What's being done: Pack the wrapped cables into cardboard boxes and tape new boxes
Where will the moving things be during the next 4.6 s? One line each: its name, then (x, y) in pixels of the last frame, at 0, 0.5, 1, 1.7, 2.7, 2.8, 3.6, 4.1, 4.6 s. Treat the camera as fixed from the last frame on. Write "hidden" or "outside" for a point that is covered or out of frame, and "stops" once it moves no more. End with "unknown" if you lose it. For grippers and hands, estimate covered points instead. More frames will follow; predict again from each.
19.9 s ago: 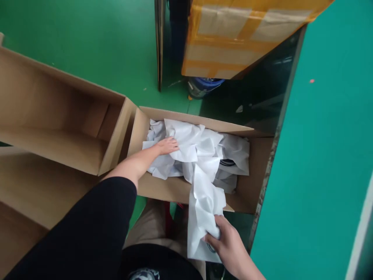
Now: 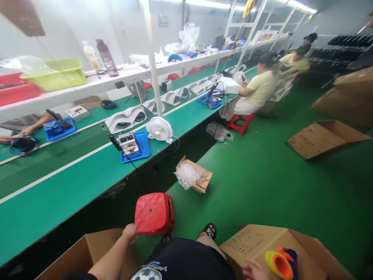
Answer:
orange and blue tape dispenser with yellow tape: (281, 263) (281, 263) (275, 245) outside (283, 262) (285, 263) outside outside outside
brown cardboard box with folding flaps: (280, 253) (280, 253) (280, 253) outside outside outside outside outside outside

